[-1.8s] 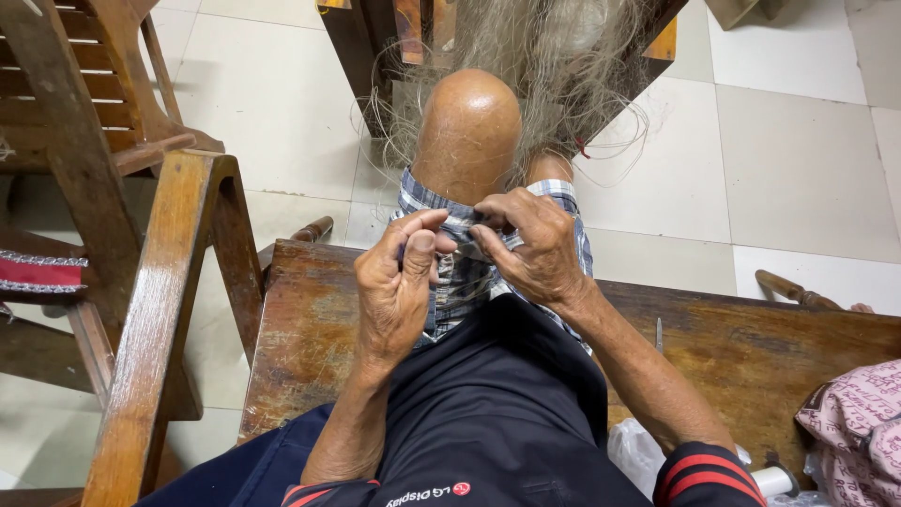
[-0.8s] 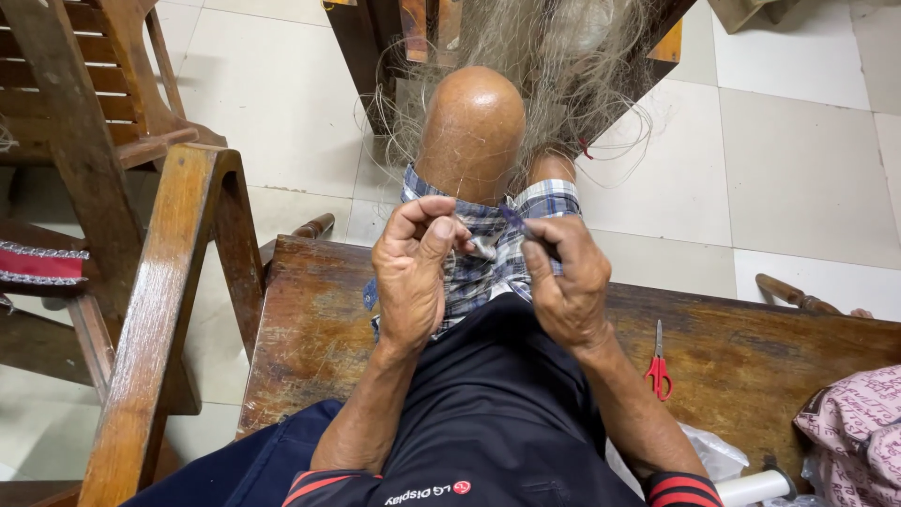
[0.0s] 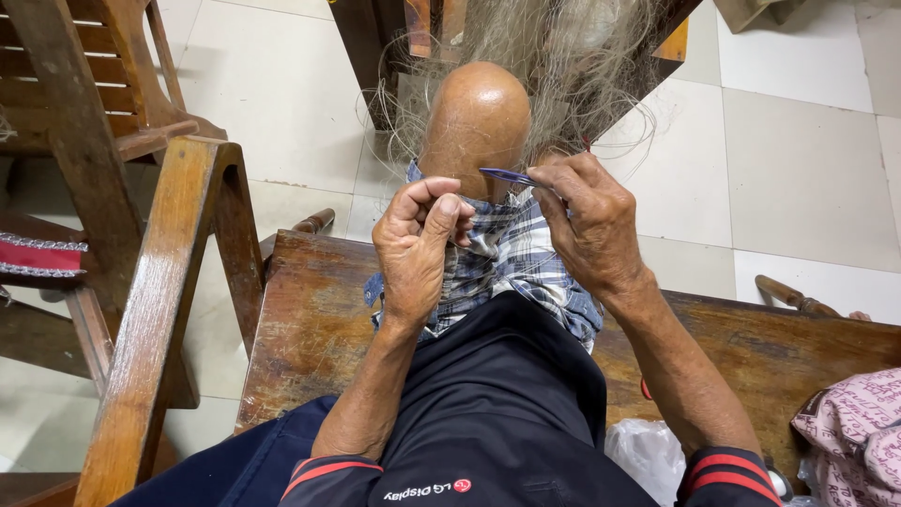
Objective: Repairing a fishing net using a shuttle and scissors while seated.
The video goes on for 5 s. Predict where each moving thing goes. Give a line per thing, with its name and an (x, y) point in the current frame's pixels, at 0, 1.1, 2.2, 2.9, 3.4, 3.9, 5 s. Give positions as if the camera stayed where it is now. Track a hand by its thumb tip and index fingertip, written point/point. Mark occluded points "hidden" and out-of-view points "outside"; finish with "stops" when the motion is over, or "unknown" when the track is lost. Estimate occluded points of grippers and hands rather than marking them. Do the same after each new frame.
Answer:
blue netting shuttle: (524, 179) (525, 177) (510, 175) (593, 119) (624, 122) (653, 112) (668, 4)
left hand: (452, 198)/(454, 185) (431, 189)/(433, 180) (454, 186)/(452, 162) (462, 189)/(461, 172) (469, 206)/(469, 182) (433, 180)/(429, 155) (497, 214)/(423, 139)
right hand: (535, 184)/(527, 173) (511, 179)/(505, 165) (500, 184)/(483, 171) (605, 106)/(585, 99) (635, 105)/(612, 106) (669, 89)/(643, 89) (659, 17)/(636, 11)

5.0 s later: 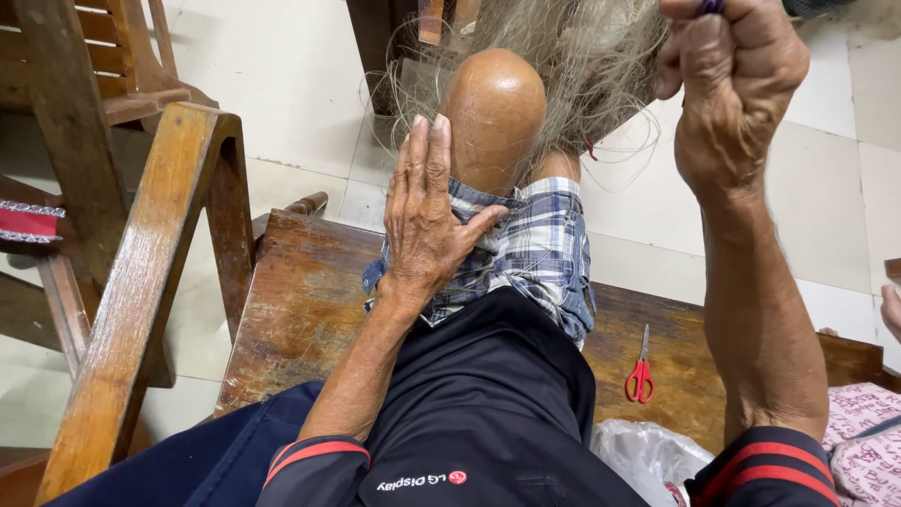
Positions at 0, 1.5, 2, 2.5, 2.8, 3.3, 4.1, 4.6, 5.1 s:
blue netting shuttle: (711, 6) hidden (672, 3) (616, 108) (619, 156) (532, 277) (524, 280) (364, 99) (468, 145)
left hand: (506, 208)/(441, 125) (495, 226)/(437, 130) (495, 224)/(437, 132) (503, 230)/(439, 135) (442, 217)/(405, 169) (532, 285)/(533, 247) (528, 277)/(545, 269) (351, 91)/(374, 80) (457, 153)/(460, 144)
right hand: (702, 17)/(675, 10) outside/(663, 3) (663, 14)/(645, 6) (614, 116)/(600, 100) (611, 173)/(617, 148) (530, 283)/(571, 246) (500, 162)/(505, 150) (508, 142)/(513, 146) (519, 126)/(519, 140)

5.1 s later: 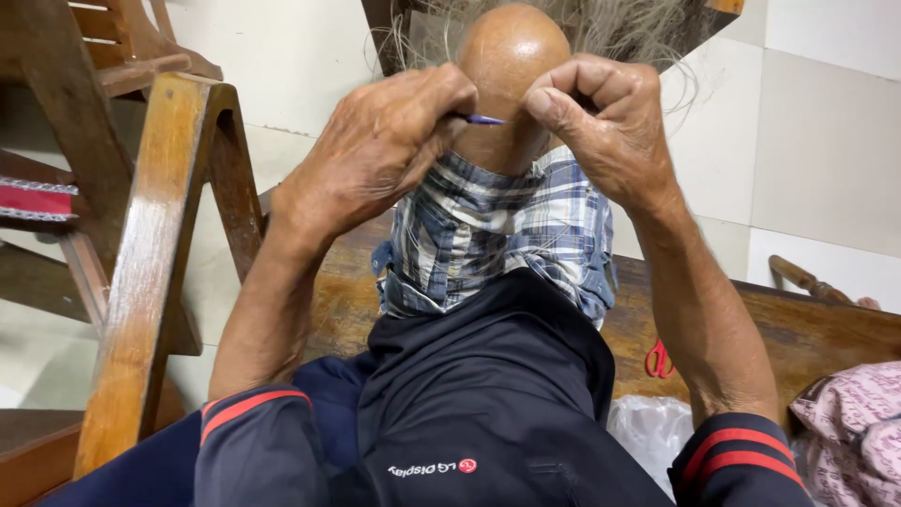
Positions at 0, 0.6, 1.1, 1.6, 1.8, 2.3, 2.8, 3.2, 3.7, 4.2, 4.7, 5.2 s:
blue netting shuttle: (472, 118) (485, 129) (492, 128) (508, 131) (519, 134) (542, 132) (599, 161) (661, 167) (589, 186) (609, 177) (608, 183) (596, 196)
left hand: (459, 127)/(462, 117) (470, 120)/(476, 120) (482, 119)/(483, 117) (496, 122)/(504, 120) (504, 125)/(509, 122) (524, 130)/(521, 119) (517, 142)/(525, 112) (525, 160)/(517, 107) (519, 93)/(513, 81) (503, 95)/(521, 58) (514, 88)/(519, 57) (508, 67)/(514, 57)
right hand: (532, 92)/(533, 108) (538, 128)/(543, 143) (535, 123)/(540, 140) (533, 117)/(533, 127) (531, 113)/(557, 90) (534, 137)/(536, 123) (660, 191)/(657, 172) (743, 180)/(736, 165) (625, 164)/(610, 155) (636, 161)/(617, 151) (620, 169)/(602, 163) (604, 176)/(586, 169)

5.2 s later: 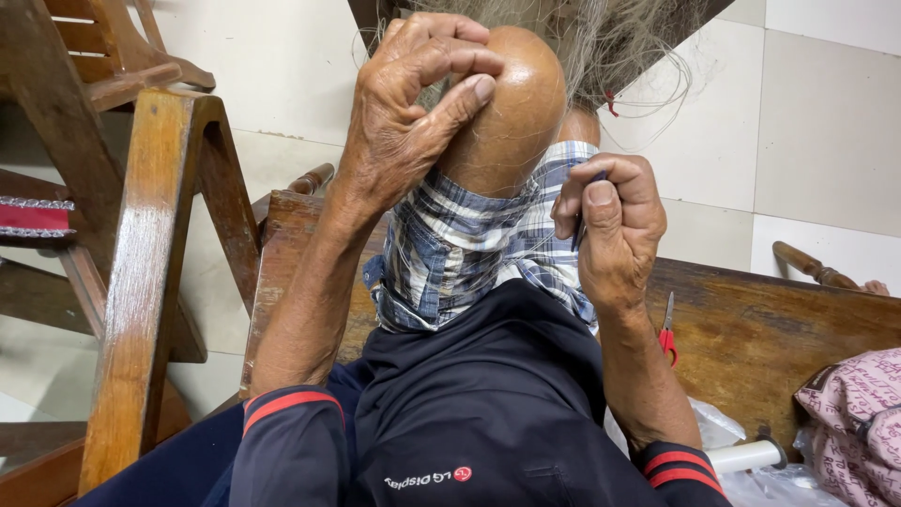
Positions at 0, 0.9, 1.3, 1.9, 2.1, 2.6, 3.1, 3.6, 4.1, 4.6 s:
blue netting shuttle: (588, 204) (577, 196) (568, 188) (555, 200) (551, 201) (545, 210) (553, 208) (555, 203) (556, 213) (556, 215)
left hand: (491, 78)/(498, 67) (501, 83)/(497, 62) (501, 86)/(487, 73) (492, 71)/(479, 75) (491, 66)/(479, 73) (487, 62)/(475, 67) (465, 55)/(457, 59) (454, 50)/(444, 57) (456, 51)/(447, 48) (462, 55)/(451, 42)
right hand: (595, 184)/(578, 177) (581, 195)/(562, 189) (568, 193)/(548, 185) (521, 195)/(526, 182) (518, 196)/(521, 201) (515, 205)/(519, 218) (526, 203)/(530, 218) (533, 197)/(536, 212) (536, 205)/(537, 220) (540, 212)/(540, 223)

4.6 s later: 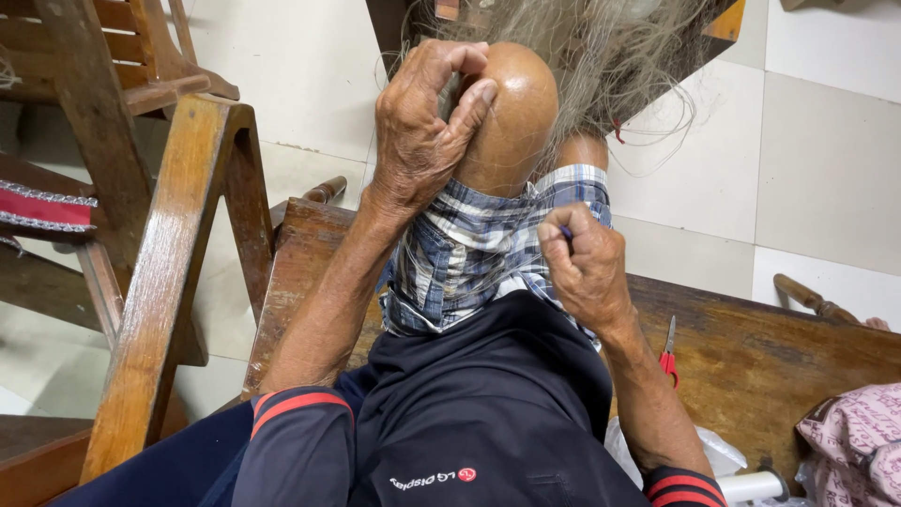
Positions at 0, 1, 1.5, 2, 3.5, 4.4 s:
blue netting shuttle: (566, 232) (584, 233) (573, 234) (554, 253) hidden (458, 144)
left hand: (488, 80)/(479, 68) (491, 81)/(485, 75) (514, 107)/(495, 75) (509, 101)/(491, 77) (548, 276)/(554, 255) (450, 154)/(464, 115)
right hand: (550, 229)/(550, 239) (565, 223)/(564, 237) (556, 226)/(554, 238) (540, 246)/(541, 257) (540, 277)/(568, 266) (533, 215)/(533, 218)

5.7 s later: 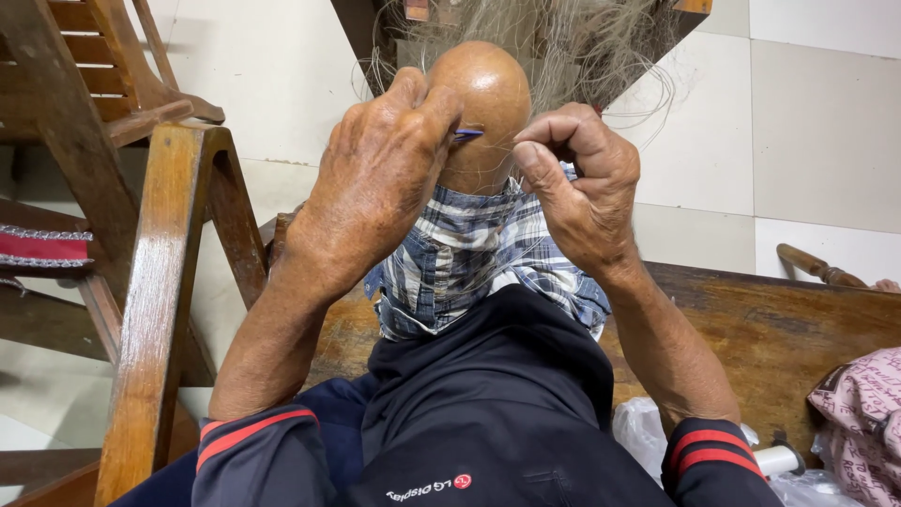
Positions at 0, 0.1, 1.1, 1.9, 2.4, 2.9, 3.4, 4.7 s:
blue netting shuttle: (462, 134) (465, 135) (488, 137) (518, 152) (559, 171) (666, 152) hidden (618, 229)
left hand: (462, 129)/(442, 122) (465, 130)/(443, 125) (468, 138)/(466, 128) (492, 96)/(503, 80) (483, 110)/(496, 80) (483, 110)/(493, 79) (468, 105)/(480, 62) (472, 112)/(476, 65)
right hand: (521, 143)/(523, 147) (519, 147)/(520, 148) (497, 126)/(513, 117) (540, 166)/(539, 144) (599, 214)/(602, 194) (773, 213)/(762, 177) (661, 207)/(640, 206) (579, 203)/(572, 206)

